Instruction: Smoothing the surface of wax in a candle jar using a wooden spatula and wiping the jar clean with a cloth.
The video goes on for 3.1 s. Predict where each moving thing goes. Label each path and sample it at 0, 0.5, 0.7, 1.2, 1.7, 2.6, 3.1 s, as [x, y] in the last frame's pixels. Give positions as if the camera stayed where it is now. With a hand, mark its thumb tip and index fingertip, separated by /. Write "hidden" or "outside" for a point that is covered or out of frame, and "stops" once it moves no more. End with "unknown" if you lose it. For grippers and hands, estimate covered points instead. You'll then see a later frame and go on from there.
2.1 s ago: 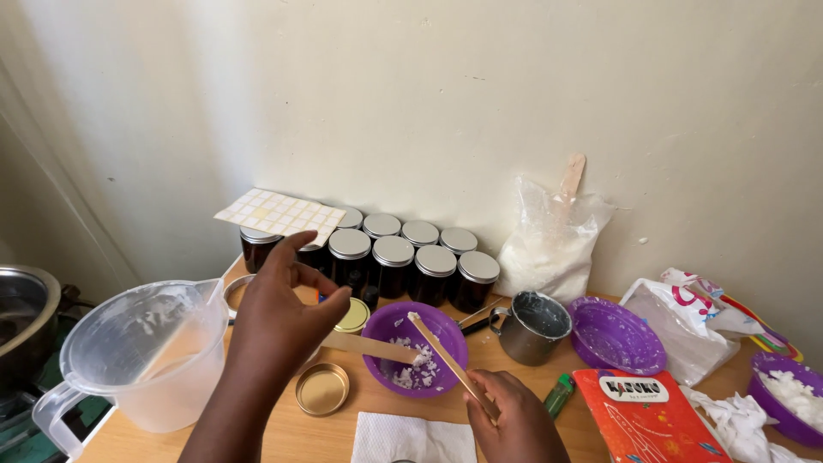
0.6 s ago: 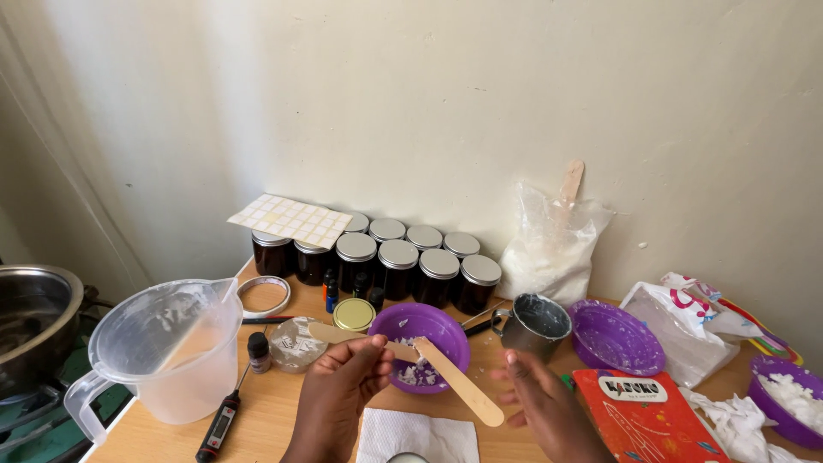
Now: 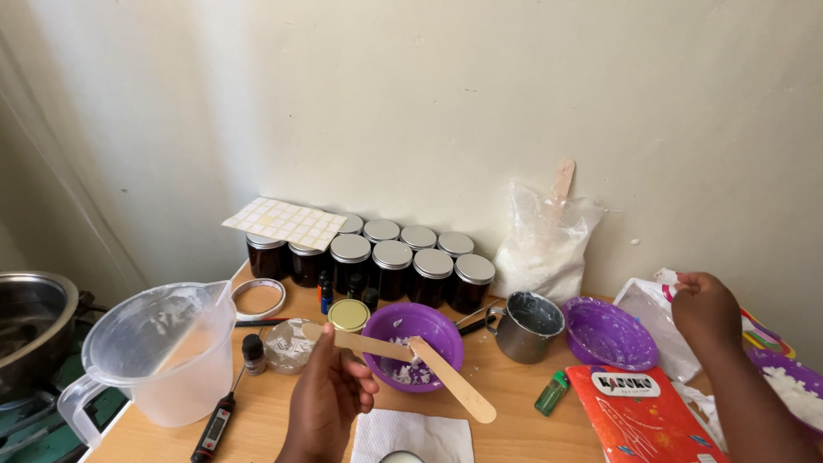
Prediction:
right hand: [684, 296]/[670, 286] [683, 335]/[674, 339] [665, 331]/[670, 342] [662, 333]/[666, 344] [664, 329]/[666, 345] [696, 301]/[704, 325] [776, 228]/[740, 244]

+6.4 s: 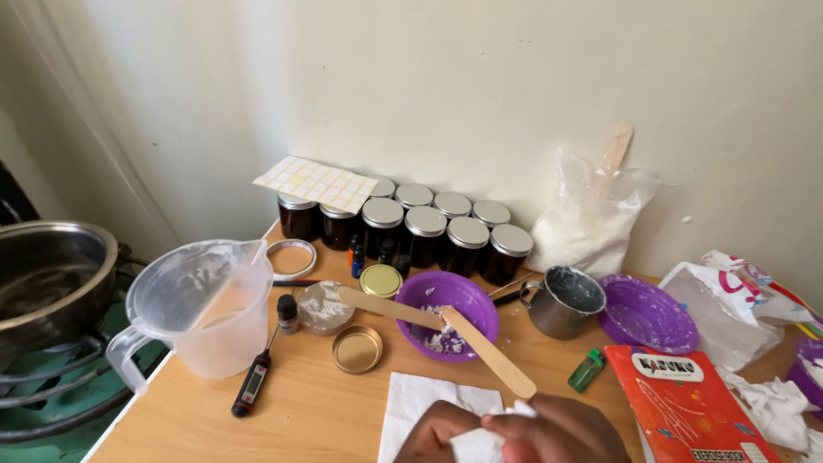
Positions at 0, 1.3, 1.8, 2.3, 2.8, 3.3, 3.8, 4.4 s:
white paper tissue: [486, 440] [525, 394] [470, 382] [419, 372] [499, 360] [509, 389] [490, 393] [517, 378]
left hand: [483, 452]/[487, 444] [489, 420]/[487, 370] [472, 440]/[475, 452] [405, 378]/[465, 369] [450, 372]/[464, 367] [416, 344]/[419, 324] [488, 420]/[493, 401] [480, 407]/[475, 415]
right hand: [517, 438]/[494, 423] [592, 345]/[513, 320] unknown

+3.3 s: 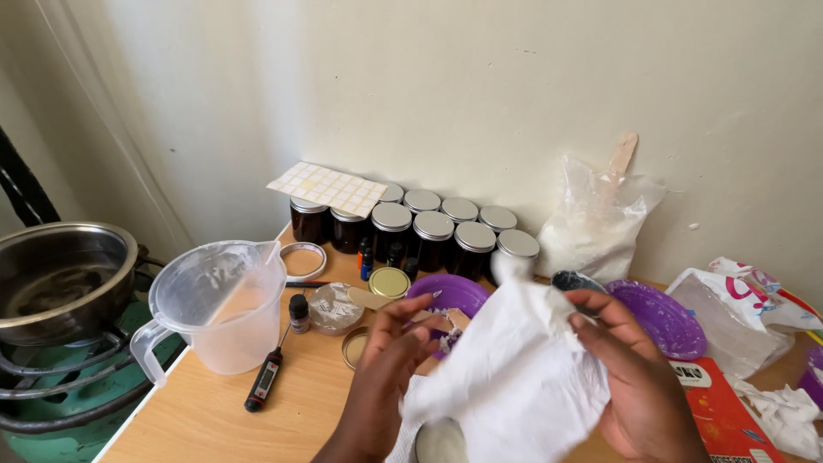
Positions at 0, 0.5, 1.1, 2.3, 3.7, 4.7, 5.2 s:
white paper tissue: [512, 379] [494, 383] [520, 369] [506, 397] [510, 382] [431, 346] [345, 273]
left hand: [423, 335]/[426, 317] [491, 409]/[497, 391] [484, 396]/[479, 404] [420, 332]/[467, 321] [492, 379]/[492, 396] [419, 330]/[392, 302] [323, 252]/[332, 239]
right hand: [576, 324]/[568, 298] [508, 389]/[498, 331] [593, 318]/[579, 308] [583, 342]/[525, 367] [598, 360]/[565, 349] [496, 370]/[503, 432] [544, 349]/[546, 409]

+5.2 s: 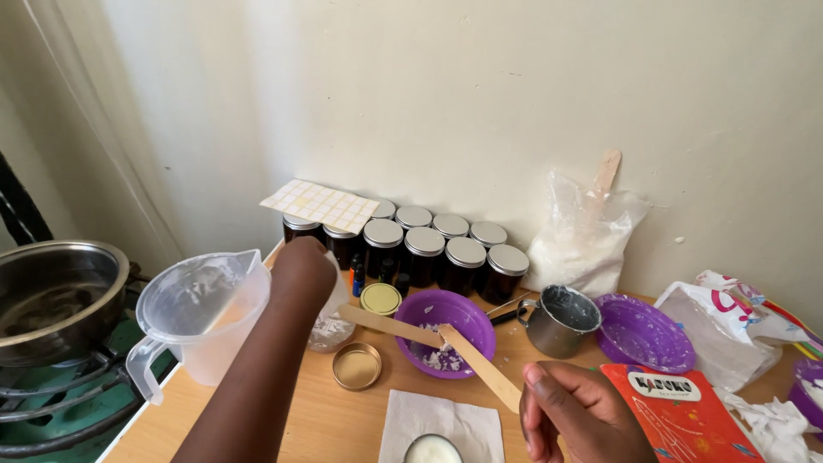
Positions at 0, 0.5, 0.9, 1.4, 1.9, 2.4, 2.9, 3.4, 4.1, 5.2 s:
wooden spatula: [482, 367] [482, 367] [482, 367] [483, 362] [490, 417] [493, 418] [492, 419] [486, 418] [428, 460] [437, 462]
white paper tissue: [336, 291] [335, 319] [341, 302] [341, 302] [341, 302] [341, 302] [341, 302] [336, 280] [291, 296] [444, 373]
left hand: [313, 269]/[323, 256] [361, 265]/[343, 284] [390, 258]/[384, 284] [394, 442]/[399, 429] outside/[430, 413] outside/[422, 425] [336, 365]/[359, 341] [349, 337]/[341, 308] [296, 328]/[291, 297] [456, 436]/[434, 389]
right hand: [529, 367]/[532, 427] [525, 368]/[526, 424] [541, 331]/[538, 358] [497, 382]/[474, 357] [544, 389]/[522, 393] [529, 380]/[511, 388] [529, 382]/[509, 388] [527, 385]/[508, 389] [490, 411]/[487, 403] [469, 402]/[459, 371]

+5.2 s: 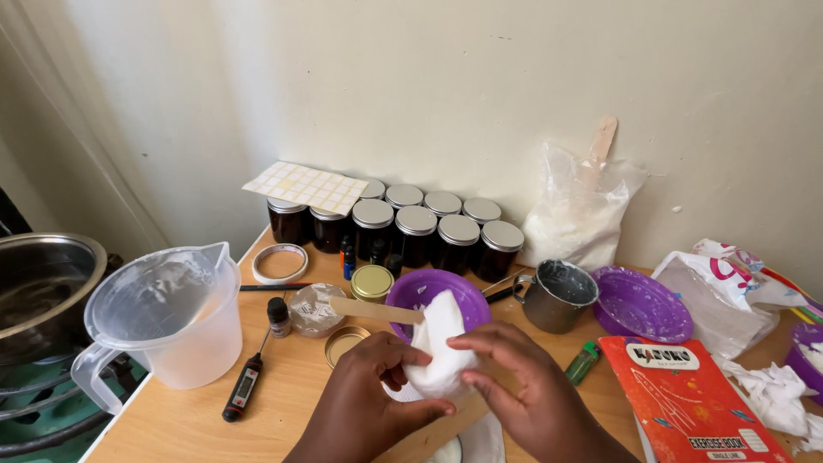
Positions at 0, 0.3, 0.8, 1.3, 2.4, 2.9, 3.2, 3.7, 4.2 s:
wooden spatula: [440, 430] [440, 430] [440, 430] [440, 430] [444, 426] [470, 400] [469, 402] [467, 396] [462, 394]
white paper tissue: [437, 347] [458, 376] [767, 333] hidden [754, 375] stops
left hand: [452, 411]/[429, 365] [452, 396]/[442, 388] [348, 315]/[355, 307] [362, 350]/[361, 362] [354, 341]/[360, 375] [347, 347]/[346, 378] unknown
right hand: [465, 376]/[453, 345] [451, 399]/[453, 358] [799, 366]/[763, 325] [727, 354]/[712, 318] [473, 385]/[458, 410] [505, 356]/[486, 362] stops

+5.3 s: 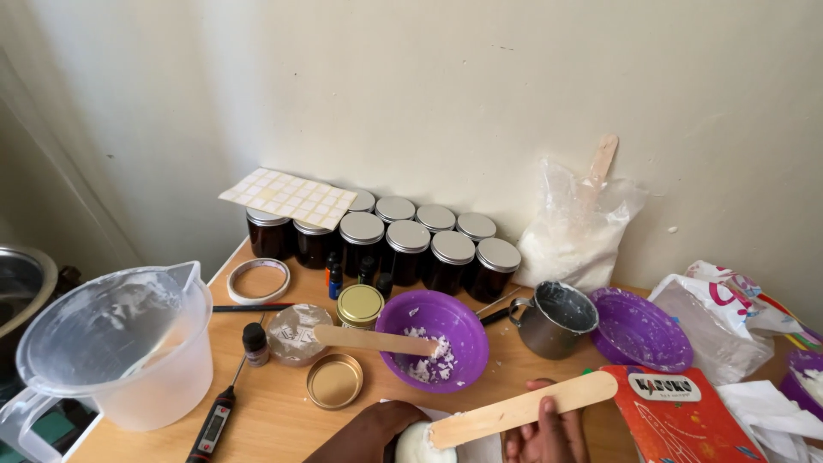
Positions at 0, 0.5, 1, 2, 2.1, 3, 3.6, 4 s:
wooden spatula: [522, 410] [541, 414] [525, 407] [539, 407] [536, 407] [538, 407] [510, 417] [518, 413]
left hand: outside/[452, 417] outside/[443, 425] outside/[452, 419] outside/[441, 430] outside/[442, 431] outside/[431, 429] stops
right hand: [549, 400]/[531, 387] [543, 406]/[531, 393] [530, 398]/[513, 393] [534, 398]/[516, 397] [533, 397]/[515, 396] [529, 400]/[511, 399] [512, 403]/[498, 403] [522, 401]/[508, 397]

